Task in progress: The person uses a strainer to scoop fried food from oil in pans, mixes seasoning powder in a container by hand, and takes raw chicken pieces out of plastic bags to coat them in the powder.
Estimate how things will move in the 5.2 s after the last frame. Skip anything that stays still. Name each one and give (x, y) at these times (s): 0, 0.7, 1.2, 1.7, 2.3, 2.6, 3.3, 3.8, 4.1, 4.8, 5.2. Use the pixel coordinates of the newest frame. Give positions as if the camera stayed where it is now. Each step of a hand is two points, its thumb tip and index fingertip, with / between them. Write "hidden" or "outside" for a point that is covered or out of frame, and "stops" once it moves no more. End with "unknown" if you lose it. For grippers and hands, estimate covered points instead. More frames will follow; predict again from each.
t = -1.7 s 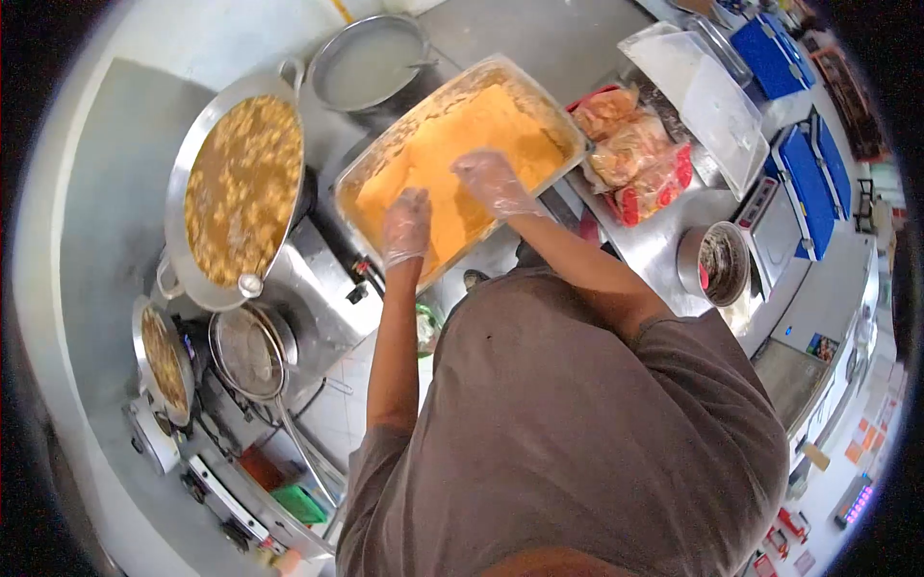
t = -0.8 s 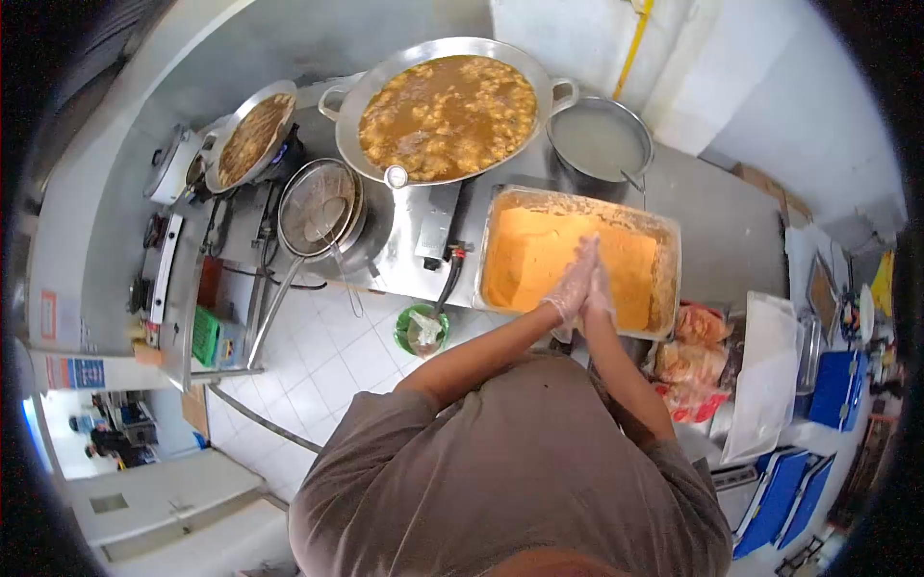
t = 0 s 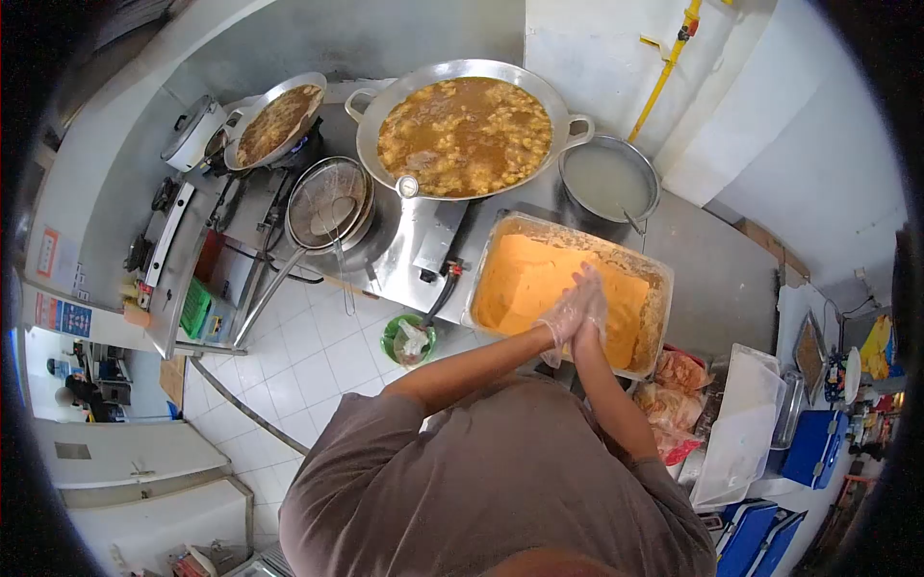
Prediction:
left hand: (587, 282)/(590, 266) (581, 264)/(581, 263) (586, 271)/(582, 254) (593, 275)/(581, 255) (592, 268)/(586, 260) (590, 264)/(586, 264) (588, 261)/(585, 266) (582, 266)/(577, 266) (569, 267)/(577, 286) (577, 273)/(581, 289) (583, 284)/(583, 283)

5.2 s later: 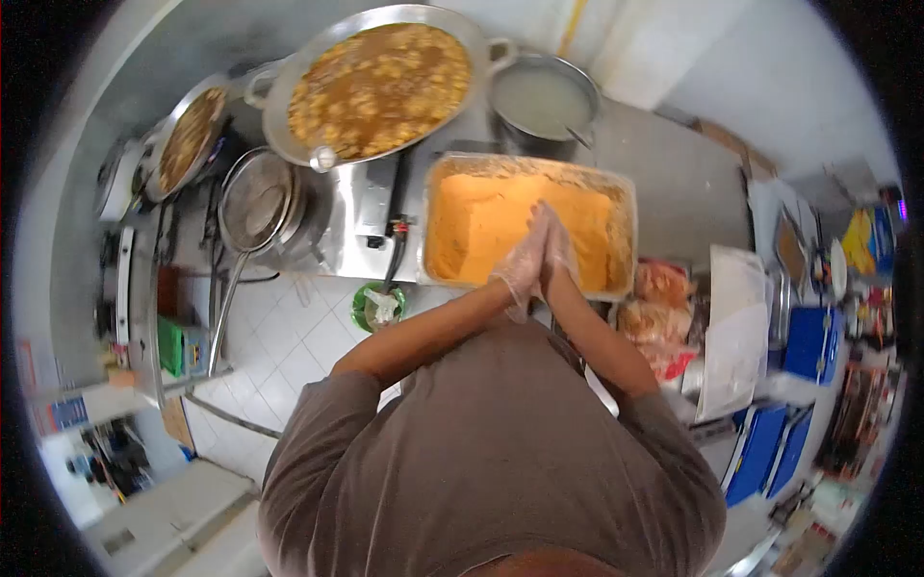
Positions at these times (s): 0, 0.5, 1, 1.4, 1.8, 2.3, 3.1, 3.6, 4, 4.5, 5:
clear plastic bag of raw chicken: (661, 281) (661, 281) (661, 281) (663, 281) (667, 269) (701, 271) (649, 265) (597, 220) (602, 219) (598, 212) (579, 202)
left hand: (534, 214)/(535, 212) (549, 217)/(557, 214) (474, 226)/(479, 227) (493, 222)/(502, 224) (475, 214)/(489, 215) (547, 201)/(565, 212) (615, 214)/(632, 225) (610, 183)/(614, 186) (617, 188)/(623, 188) (605, 172)/(601, 174) (580, 161)/(572, 159)
right hand: (547, 211)/(535, 208) (636, 228)/(626, 222) (641, 283)/(641, 261) (629, 283)/(631, 269) (692, 262)/(687, 258) (771, 273)/(754, 271) (749, 288)/(726, 277) (630, 232)/(613, 220) (628, 215)/(617, 212) (642, 203)/(624, 210) (599, 214)/(612, 189)

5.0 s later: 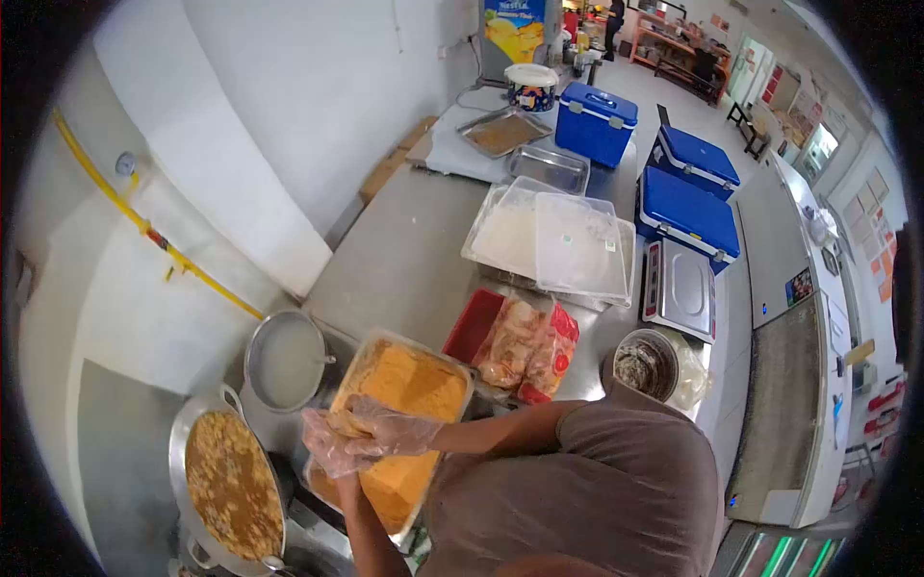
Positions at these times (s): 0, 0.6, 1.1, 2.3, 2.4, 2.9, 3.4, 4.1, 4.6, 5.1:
clear plastic bag of raw chicken: (354, 430) (353, 456) (362, 463) (365, 459) (362, 461) (380, 470) (349, 460) (343, 459) (389, 447) (385, 468)
left hand: (321, 413)/(322, 411) (350, 446)/(346, 440) (347, 466)/(333, 462) (319, 447)/(328, 472) (316, 452)/(324, 469) (327, 443)/(332, 456) (297, 450)/(311, 463) (318, 463)/(294, 456) (375, 469)/(355, 454) (326, 456)/(344, 463)
right hand: (349, 452)/(338, 422) (326, 445)/(339, 452) (350, 462)/(367, 450) (351, 465)/(367, 455) (338, 441)/(357, 448) (346, 470)/(345, 462) (320, 408)/(327, 415) (334, 400)/(328, 419) (330, 420)/(318, 394) (334, 423)/(321, 403)

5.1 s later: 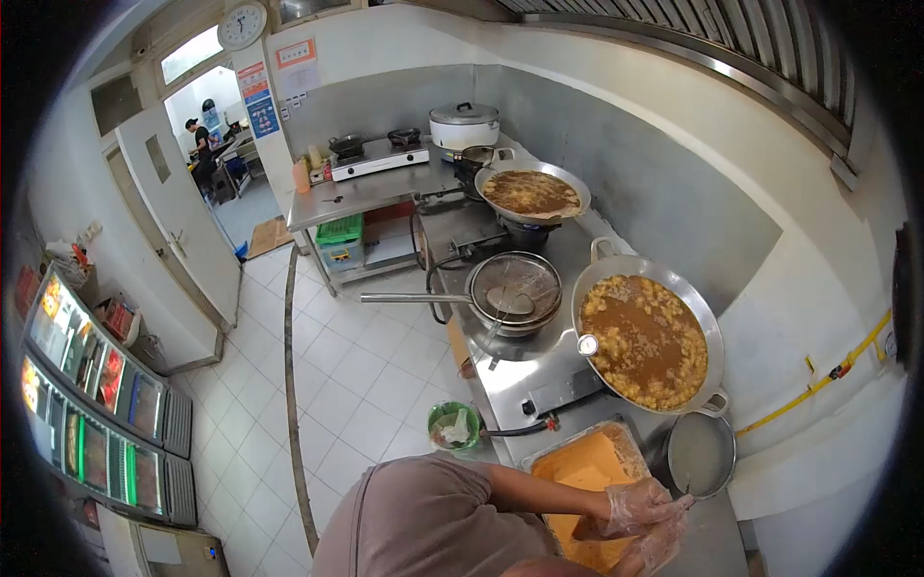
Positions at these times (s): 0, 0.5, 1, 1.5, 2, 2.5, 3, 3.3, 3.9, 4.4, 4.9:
clear plastic bag of raw chicken: (606, 527) (609, 519) (609, 530) (626, 532) (640, 511) (630, 516) (670, 523) (656, 517) (612, 541) (621, 545) (621, 528)
round raw chicken piece with skin: hidden hidden hidden hidden hidden hidden hidden (656, 509) (618, 504) (597, 472) (597, 472)
left hand: (669, 511)/(649, 516) (688, 499)/(652, 513) (691, 483)/(665, 505) (701, 460)/(685, 485) (704, 478)/(673, 501) (717, 503)/(680, 524) (697, 483)/(703, 484) (681, 477)/(687, 491) (634, 494)/(641, 511) (613, 561)/(633, 550) (623, 548)/(626, 547)
right hand: (667, 511)/(681, 502) (653, 509)/(665, 501) (678, 519)/(685, 512) (707, 524)/(688, 512) (672, 531)/(684, 527) (639, 521)/(676, 519) (635, 521)/(675, 529) (634, 528)/(677, 524) (643, 523)/(637, 526) (662, 526)/(657, 524) (622, 533)/(651, 521)

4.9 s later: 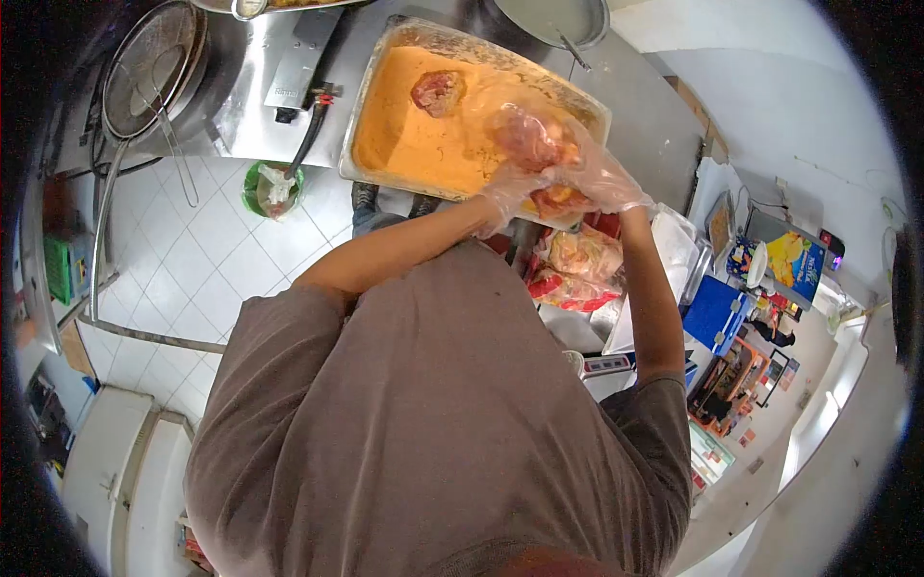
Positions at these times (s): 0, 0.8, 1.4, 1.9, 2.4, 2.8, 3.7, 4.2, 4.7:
clear plastic bag of raw chicken: (537, 151) (530, 125) (526, 116) (558, 81) (653, 232) (600, 237) (602, 216) (613, 222) (613, 222)
dark red raw chicken piece: hidden hidden hidden hidden hidden hidden (514, 119) (478, 110) (436, 106)
raw chicken drumstick: hidden hidden hidden hidden hidden hidden hidden (503, 119) (473, 118)
left hand: (563, 178)/(561, 166) (563, 168)/(564, 169) (548, 131)/(564, 153) (559, 163)/(563, 185) (503, 135)/(501, 144) (493, 119)/(487, 126) (522, 142)/(492, 104) (470, 113)/(476, 97) (444, 117)/(435, 95)
right hand: (548, 164)/(567, 120) (577, 125)/(574, 114) (568, 111)/(578, 115) (652, 106)/(658, 105) (707, 270)/(698, 271) (648, 238)/(640, 247) (619, 208)/(619, 206) (584, 189)/(585, 180) (486, 118)/(484, 105)

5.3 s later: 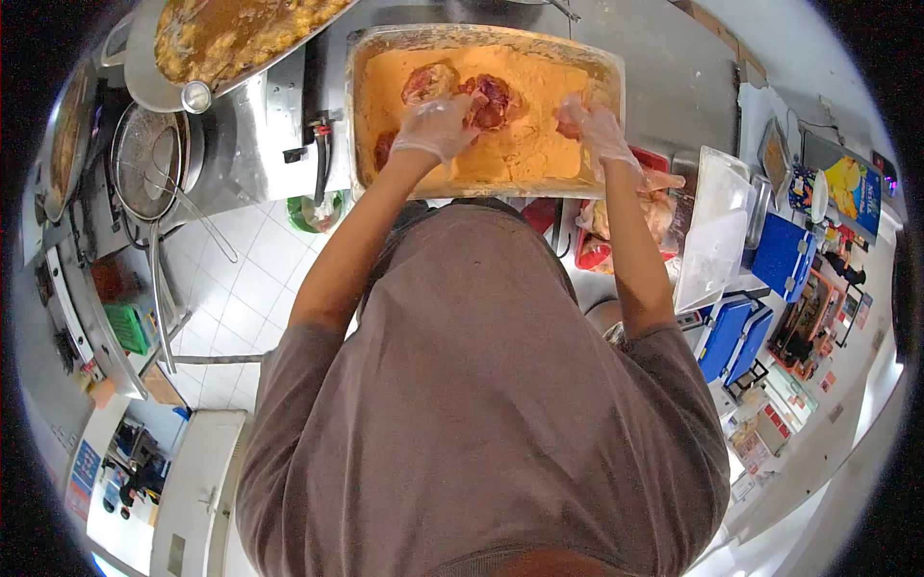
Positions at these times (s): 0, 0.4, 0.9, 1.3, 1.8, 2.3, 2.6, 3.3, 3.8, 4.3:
clear plastic bag of pale raw chicken: (650, 216) (650, 216) (650, 216) (650, 216) (650, 216) (650, 216) (650, 216) (650, 216) (655, 223) (674, 214)
red-printed bag of raw chicken: (598, 255) (598, 255) (598, 255) (598, 255) (598, 255) (598, 255) (598, 255) (637, 260) (627, 285) (638, 311)
dark red raw chicken piece: (387, 149) (387, 149) (387, 149) (416, 141) (449, 135) (432, 140) stops
raw chicken drumstick: (572, 117) (564, 143) (550, 137) (554, 135) (554, 135) (554, 135) (554, 135) (554, 135) (554, 135) hidden
pink raw chicken piece: (488, 100) (500, 99) (476, 100) (453, 69) (525, 79) (525, 79) (525, 79) (525, 79) (525, 79) hidden
left hand: (476, 131)/(461, 106) (508, 115)/(504, 94) (495, 111)/(485, 85) (487, 74)/(456, 42) (464, 109)/(446, 96) (461, 125)/(446, 112) (461, 104)/(443, 85) (659, 206)/(666, 183) (640, 232)/(665, 209) (677, 229)/(685, 197)
right hand: (564, 103)/(567, 112) (560, 147)/(570, 138) (570, 134)/(571, 127) (590, 116)/(591, 109) (607, 139)/(607, 133) (618, 171)/(619, 162) (657, 249)/(662, 249) (625, 251)/(651, 267) (631, 295)/(648, 286) (644, 321)/(657, 312)

